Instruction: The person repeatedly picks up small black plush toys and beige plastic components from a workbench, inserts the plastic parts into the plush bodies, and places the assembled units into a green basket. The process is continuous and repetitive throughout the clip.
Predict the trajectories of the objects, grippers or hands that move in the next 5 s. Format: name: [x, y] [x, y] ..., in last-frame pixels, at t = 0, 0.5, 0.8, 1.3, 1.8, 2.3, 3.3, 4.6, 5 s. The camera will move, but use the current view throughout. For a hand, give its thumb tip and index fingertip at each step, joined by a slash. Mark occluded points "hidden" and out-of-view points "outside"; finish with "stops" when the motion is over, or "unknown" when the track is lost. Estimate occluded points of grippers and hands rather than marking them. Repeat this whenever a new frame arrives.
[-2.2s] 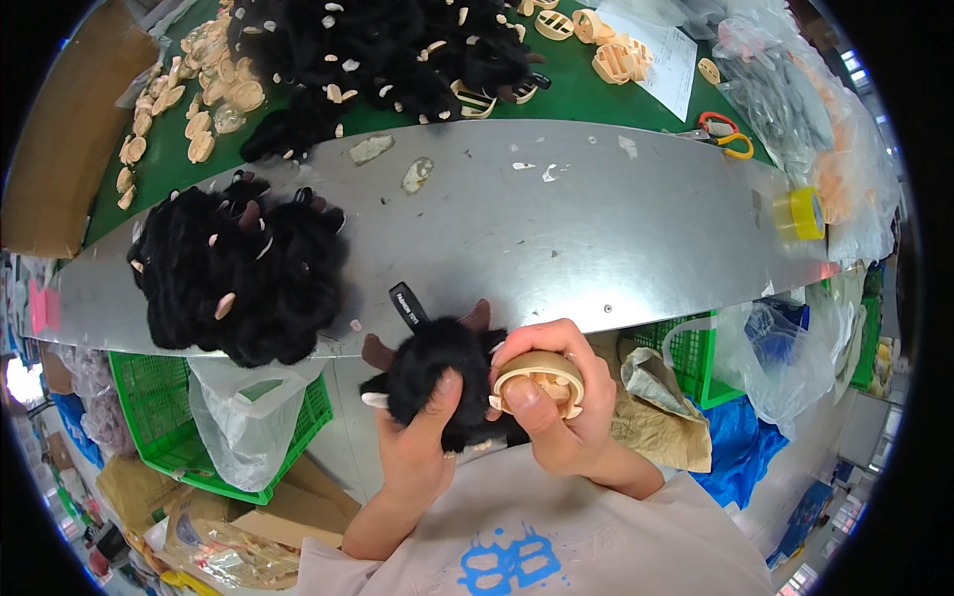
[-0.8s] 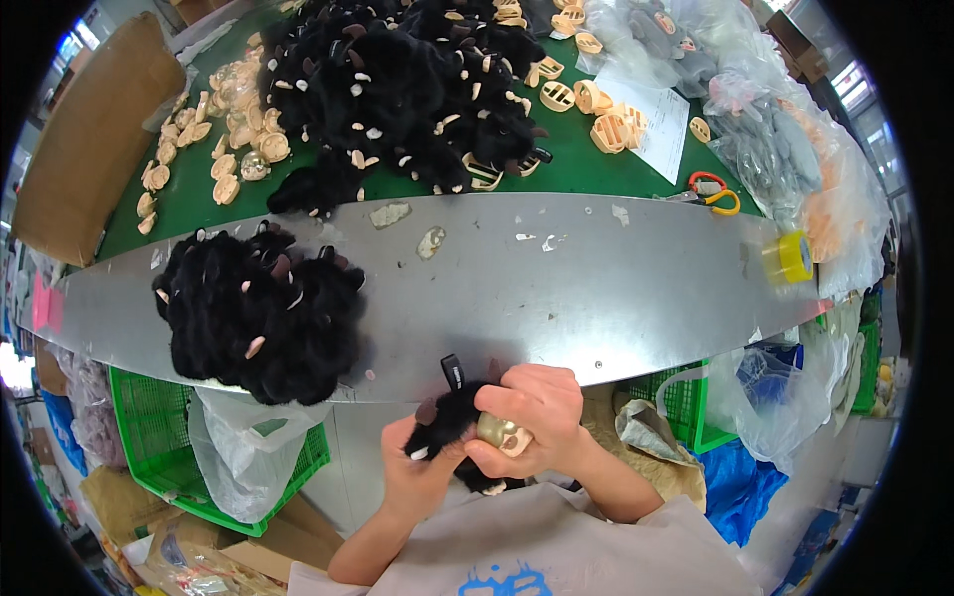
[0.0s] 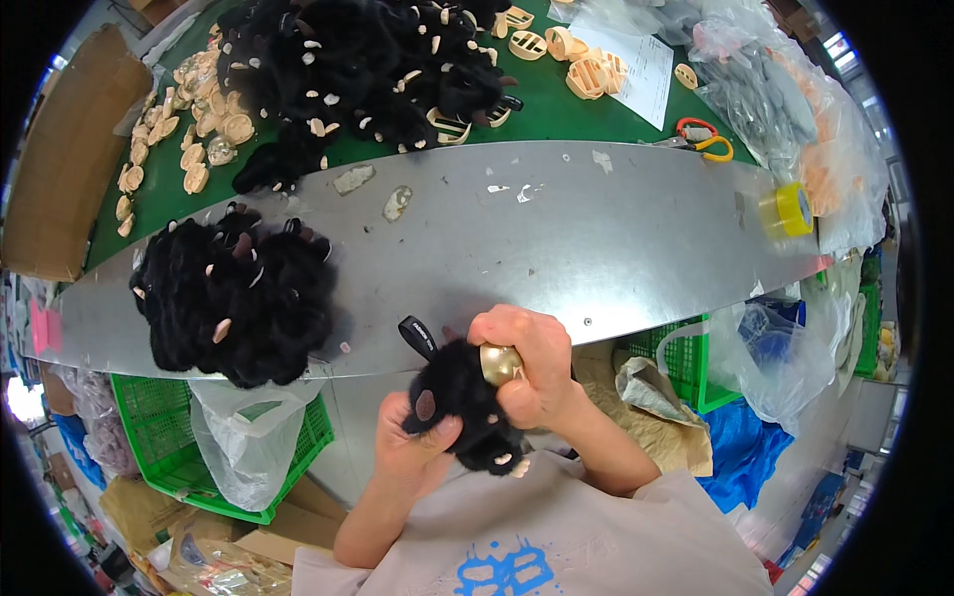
black plush toy: [462, 402] [448, 394] [459, 396] [453, 413] [472, 425] [448, 409] [473, 420] [468, 396] [486, 438]
gold and beige plastic face piece: [501, 364] [499, 411] [514, 396] [493, 421] [518, 451] hidden hidden hidden hidden
left hand: [451, 421]/[464, 375] [472, 410]/[461, 367] [472, 399]/[465, 363] [496, 450]/[455, 421] [459, 455]/[449, 407] [433, 412]/[431, 382] [484, 424]/[438, 429] [439, 372]/[421, 377] [453, 435]/[474, 399]
right hand: [490, 382]/[474, 333] [486, 420]/[478, 365] [490, 404]/[496, 350] [490, 429]/[486, 375] [555, 464]/[463, 403] [477, 444]/[464, 404] [475, 452]/[489, 424] [464, 430]/[438, 352] [501, 433]/[447, 432]

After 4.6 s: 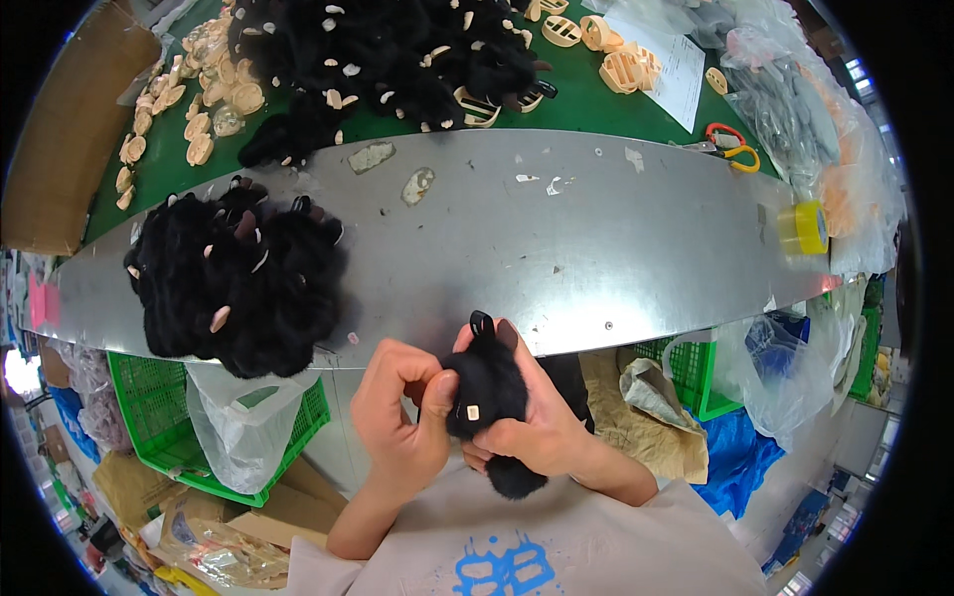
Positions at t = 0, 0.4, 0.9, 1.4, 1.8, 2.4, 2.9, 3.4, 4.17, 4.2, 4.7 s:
black plush toy: [486, 399] [505, 446] [497, 438] [470, 358] [442, 345] [465, 343] [456, 353] [443, 366] [445, 371] [448, 375] [501, 461]
beige slotted plastic cap: [715, 80] [715, 80] [715, 80] [715, 80] [708, 70] [604, 118] [546, 120] [642, 71] [709, 57] stops
beige slotted plastic cap: [620, 72] [620, 72] [620, 72] [620, 72] [620, 72] [620, 72] [620, 72] [620, 72] [602, 195] [591, 245] [505, 445]
left hand: [457, 373]/[437, 376] [470, 441]/[496, 406] [486, 467]/[482, 366] [463, 378]/[431, 307] [445, 370]/[411, 329] [460, 360]/[437, 323] [449, 369]/[430, 329] [436, 376]/[415, 346] [438, 382]/[426, 345] [442, 384]/[432, 348] [490, 437]/[489, 404]
right hand: [480, 435]/[456, 349] [519, 441]/[462, 436] [510, 424]/[467, 433] [641, 91]/[660, 57] [695, 74]/[706, 63] [659, 72]/[669, 64] [552, 115]/[564, 96] [638, 60]/[643, 65] [599, 130]/[565, 151] [582, 177]/[549, 198] [428, 407]/[454, 362]

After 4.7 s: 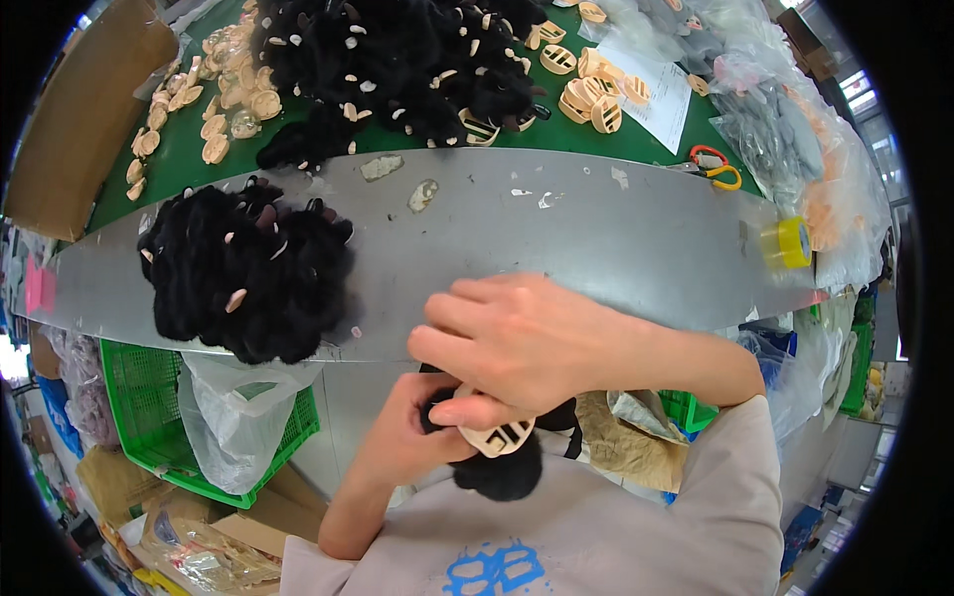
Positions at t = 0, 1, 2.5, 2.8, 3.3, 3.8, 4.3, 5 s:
black plush toy: [492, 447] [439, 359] [362, 273] [375, 273] [362, 270] [370, 285] stops
black plush toy: [306, 142] [306, 142] [306, 142] [306, 142] [342, 135] [492, 364] [468, 391] [515, 355]
gold and beige plastic face piece: [244, 124] [244, 124] hidden [235, 129] [408, 131] [474, 253] [540, 387] [533, 414]
beige slotted plastic cap: [496, 423] [470, 369] hidden hidden hidden hidden hidden hidden
left hand: [481, 424]/[480, 393] [429, 376]/[425, 376] [421, 345]/[410, 311] [446, 343]/[434, 309] [441, 360]/[419, 317] [484, 371]/[462, 345] [465, 390]/[442, 349] [507, 437]/[491, 358]
right hand: [426, 388]/[450, 348] [425, 385]/[480, 361] [250, 142]/[235, 127] [253, 131]/[244, 111] [369, 145]/[366, 130] [547, 353]/[545, 344] [492, 397]/[518, 393] [493, 398]/[502, 377]

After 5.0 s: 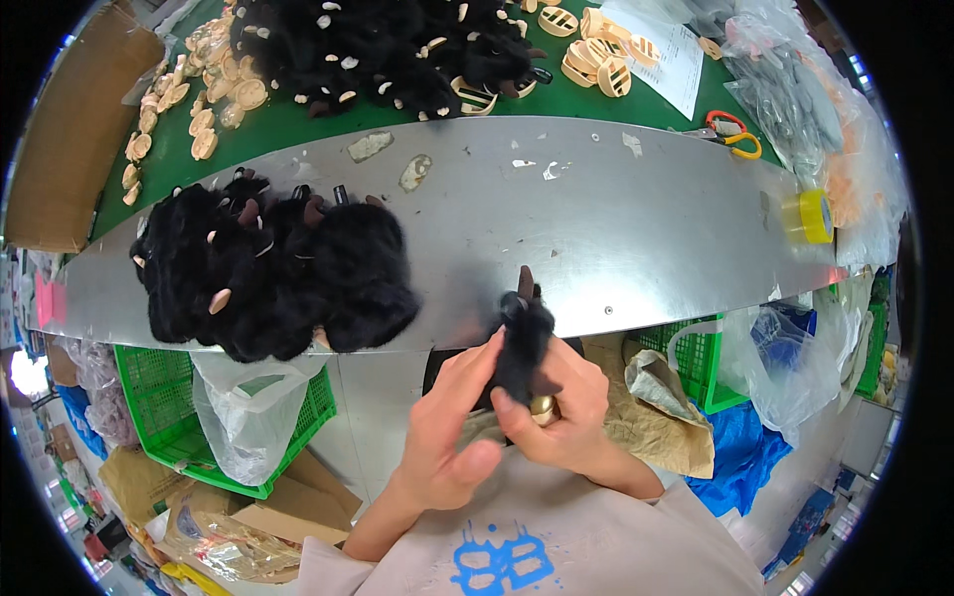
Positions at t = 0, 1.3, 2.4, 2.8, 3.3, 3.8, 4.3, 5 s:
black plush toy: [522, 346] [473, 406] [446, 400] [437, 396] [439, 401] [434, 353] [451, 372] [460, 397]
gold and beige plastic face piece: [543, 408] [546, 371] [534, 395] [518, 406] [524, 393] [496, 368] [497, 393] [512, 355]
left hand: [512, 438]/[496, 348] [446, 413]/[452, 355] [455, 404]/[451, 370] [454, 399]/[440, 370] [460, 403]/[426, 386] [451, 362]/[442, 340] [427, 374]/[438, 340] [418, 409]/[449, 338]
right hand: [498, 391]/[508, 368] [500, 365]/[506, 366] [505, 399]/[500, 362] [482, 413]/[486, 376] [490, 400]/[479, 373] [456, 369]/[479, 320] [448, 403]/[472, 346] [480, 367]/[479, 325]

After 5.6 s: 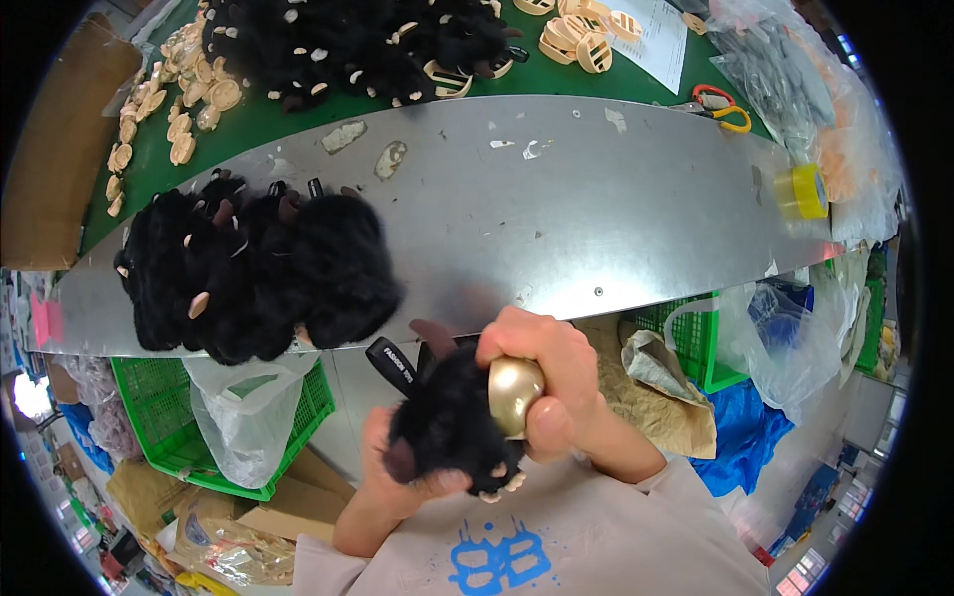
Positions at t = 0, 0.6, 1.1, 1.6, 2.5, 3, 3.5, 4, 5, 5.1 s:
black plush toy: [452, 420] [464, 388] [456, 379] [480, 447] [503, 502] [519, 456] [487, 425] [448, 410] stops
gold and beige plastic face piece: [514, 395] [533, 402] [509, 378] [514, 469] hidden hidden hidden hidden hidden hidden
left hand: [472, 468]/[457, 395] [486, 414]/[471, 364] [482, 399]/[447, 377] [469, 472]/[451, 437] [487, 523]/[483, 496] [513, 471]/[478, 455] [513, 446]/[463, 436] [483, 421]/[394, 402] [457, 406]/[433, 399] [454, 397]/[431, 388]
right hand: [523, 412]/[483, 347] [505, 432]/[522, 349] [474, 393]/[488, 324] [541, 495]/[469, 413] [531, 503]/[544, 502] [517, 464]/[534, 460] [514, 414]/[524, 406] [490, 419]/[483, 423] [480, 396]/[461, 363] [482, 395]/[464, 364]

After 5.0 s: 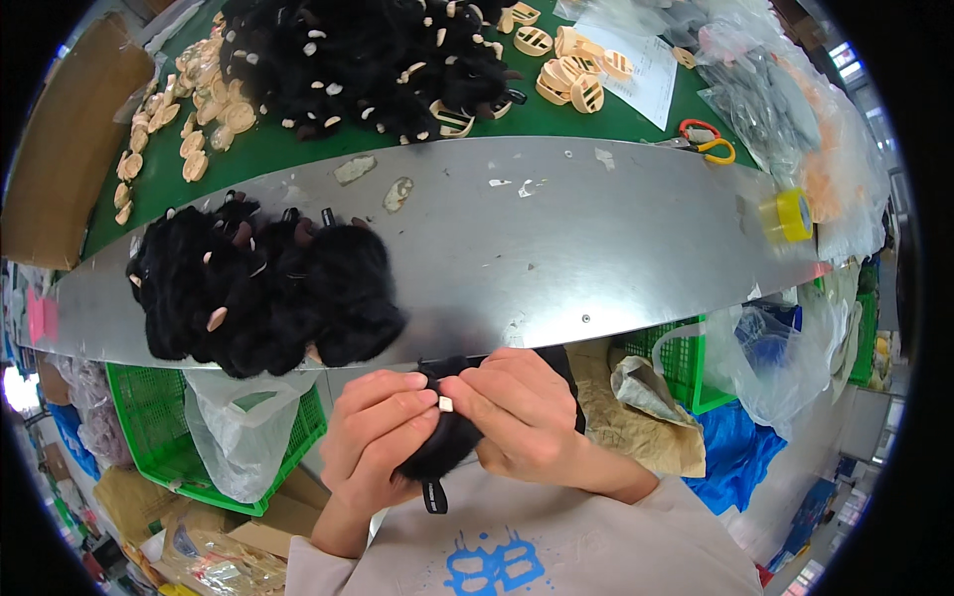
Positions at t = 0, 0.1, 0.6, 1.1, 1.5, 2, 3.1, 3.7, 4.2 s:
black plush toy: [444, 432] [445, 427] [475, 387] [463, 337] [455, 335] [457, 338] [437, 398] [418, 373] [454, 387]
beige slotted plastic cap: [586, 94] [586, 94] [586, 94] [586, 94] [590, 94] [495, 317] [459, 386] [437, 368] [473, 372]
left hand: [454, 420]/[433, 412] [451, 412]/[432, 402] [471, 404]/[458, 341] [436, 376]/[411, 329] [433, 363]/[421, 321] [476, 354]/[452, 323] [475, 394]/[440, 357] [431, 355]/[355, 322] [402, 381]/[424, 356]
right hand: [474, 412]/[458, 381] [476, 411]/[461, 382] [483, 392]/[465, 322] [521, 273]/[525, 189] [580, 110]/[602, 86] [534, 332]/[485, 297] [470, 384]/[438, 360] [412, 300]/[442, 324] [454, 376]/[511, 360]

